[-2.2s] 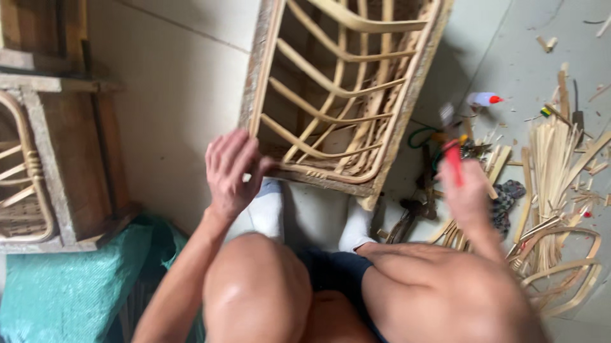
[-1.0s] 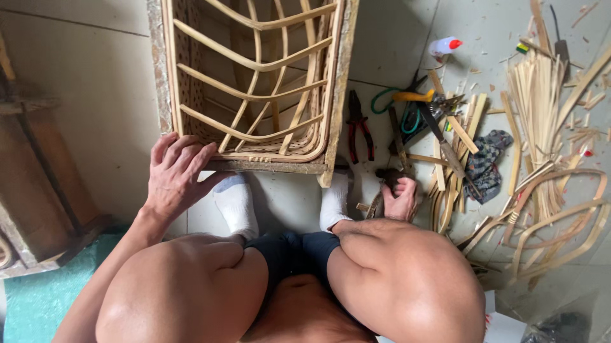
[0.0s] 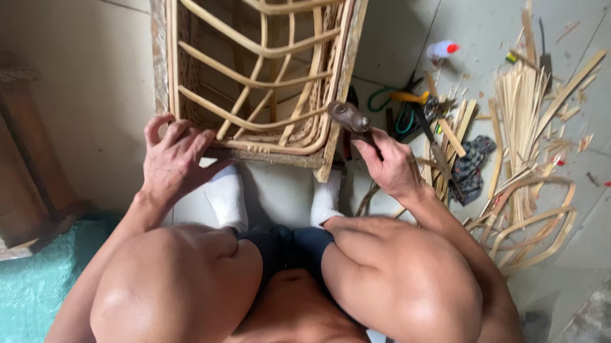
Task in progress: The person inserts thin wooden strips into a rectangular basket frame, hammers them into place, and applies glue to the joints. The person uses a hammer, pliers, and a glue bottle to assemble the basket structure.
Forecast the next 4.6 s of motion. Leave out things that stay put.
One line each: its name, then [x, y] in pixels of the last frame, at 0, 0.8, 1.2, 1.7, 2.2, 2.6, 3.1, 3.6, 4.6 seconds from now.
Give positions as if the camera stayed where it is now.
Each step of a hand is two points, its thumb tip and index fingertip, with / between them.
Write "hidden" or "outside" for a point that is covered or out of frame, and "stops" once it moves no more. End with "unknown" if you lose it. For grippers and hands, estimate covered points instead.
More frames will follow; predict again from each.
rattan basket in wooden mold frame: [256, 55] [258, 31] [260, 24] [265, 18] [270, 23] [263, 22] [264, 28] [269, 29] [240, 44]
hammer with dark wooden handle: [366, 141] outside outside outside outside outside outside outside [366, 156]
left hand: [231, 157]/[214, 128] [228, 154]/[213, 123] [227, 154]/[213, 121] [198, 119]/[152, 85] [196, 112]/[149, 77] [192, 112]/[141, 76] [186, 112]/[152, 81] [191, 113]/[153, 80] [227, 165]/[206, 112]
right hand: [363, 142]/[362, 134] outside outside outside outside outside outside outside [362, 155]/[371, 149]

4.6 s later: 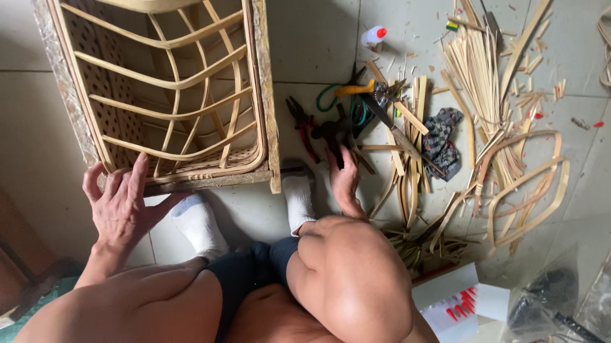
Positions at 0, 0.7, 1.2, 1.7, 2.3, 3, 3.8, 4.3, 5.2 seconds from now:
rattan basket in wooden mold frame: [162, 76] [170, 75] [180, 70] [185, 61] [174, 57] [172, 55] [175, 55] [176, 57] [184, 60]
small glue bottle with red cap: [373, 36] [384, 20] outside outside outside outside outside outside outside
left hand: [184, 196]/[142, 151] [190, 197]/[148, 157] [169, 182]/[124, 150] [96, 41]/outside [89, 33]/outside [90, 33]/outside [92, 36]/[47, 2] [93, 35]/[45, 0] [95, 35]/outside
right hand: [331, 153]/[340, 144] [373, 17]/[380, 15] outside outside outside outside outside outside outside

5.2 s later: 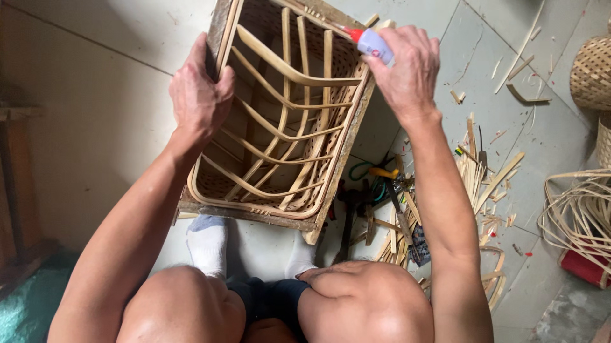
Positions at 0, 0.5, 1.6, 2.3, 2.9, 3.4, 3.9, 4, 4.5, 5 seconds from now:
rattan basket in wooden mold frame: [279, 112] [281, 115] [283, 119] [286, 118] [288, 118] [287, 118] [293, 128] [300, 130] [295, 131] [307, 126]
small glue bottle with red cap: [373, 45] [386, 54] [375, 116] [368, 136] [360, 157] [358, 160] [352, 183] [352, 190] [350, 208] [359, 216]
left hand: [221, 70]/[199, 32] [223, 70]/[202, 30] [221, 68]/[205, 28] [223, 70]/[206, 31] [228, 67]/[216, 51] [223, 69]/[219, 75] [246, 87]/[234, 73] [258, 128]/[254, 107] [265, 221]/[265, 186] [285, 206]/[282, 168]
right hand: [367, 59]/[376, 35] [381, 64]/[391, 48] [381, 116]/[370, 121] [374, 133]/[361, 137] [365, 153]/[355, 159] [365, 161]/[355, 166] [358, 183]/[348, 189] [358, 189]/[348, 196] [354, 208]/[345, 212] [362, 216]/[352, 216]

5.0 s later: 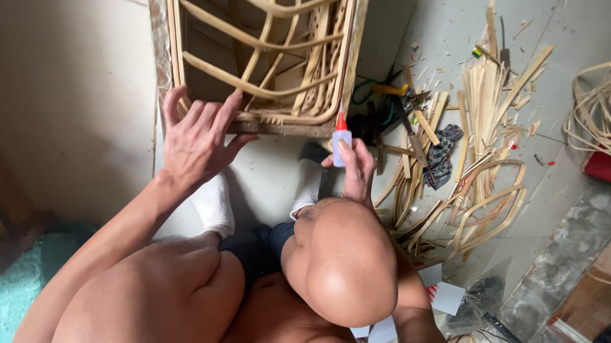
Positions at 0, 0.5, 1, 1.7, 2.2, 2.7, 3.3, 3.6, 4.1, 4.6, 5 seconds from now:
rattan basket in wooden mold frame: [260, 33] [260, 29] [257, 36] [256, 40] [255, 44] [255, 44] [255, 26] [252, 24] [242, 13] [229, 2] outside
small glue bottle with red cap: [342, 145] [347, 137] [364, 138] [357, 113] [336, 134] [321, 130] [291, 128] [277, 128] [255, 125] [233, 126] [235, 118]
left hand: [251, 139]/[235, 90] [253, 132]/[236, 83] [202, 111]/[149, 63] [202, 109]/[156, 66] [200, 113]/[150, 67] [198, 114]/[150, 69] [154, 100]/[143, 72] [152, 100]/[145, 75] [148, 100]/[140, 75] [140, 101]/[138, 77] [142, 102]/[140, 80]
right hand: [344, 144]/[334, 146] [351, 136]/[339, 141] [355, 147]/[369, 127] [362, 119]/[362, 98] [336, 145]/[340, 121] [322, 141]/[324, 117] [295, 141]/[294, 114] [283, 139]/[280, 115] [262, 133]/[255, 111] [239, 136]/[233, 111] [239, 125]/[232, 103]

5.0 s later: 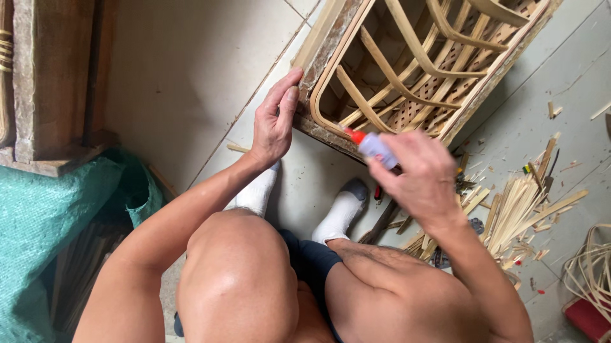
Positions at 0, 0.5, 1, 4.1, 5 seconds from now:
rattan basket in wooden mold frame: [430, 48] [428, 61] [427, 59] [432, 36] [436, 38]
small glue bottle with red cap: [375, 149] [364, 63] [348, 57] hidden outside
right hand: [373, 155]/[383, 136] [382, 53]/[372, 45] [360, 54]/[353, 37] unknown

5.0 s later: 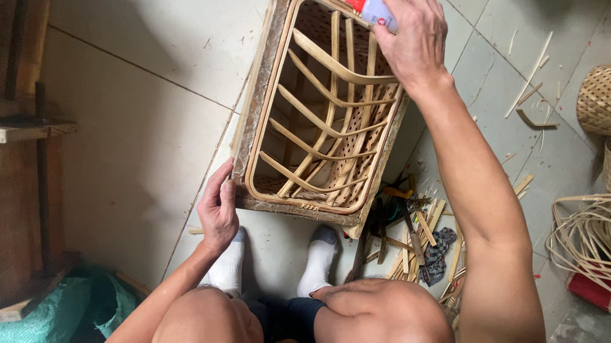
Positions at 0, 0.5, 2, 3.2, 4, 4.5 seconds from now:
small glue bottle with red cap: [376, 11] [392, 25] [436, 61] [396, 38] [413, 109] [406, 132]
right hand: [378, 24]/[378, 5] [395, 35]/[397, 16] [442, 69]/[447, 61] [396, 52]/[405, 31] [422, 105]/[405, 114] [412, 132]/[398, 138]

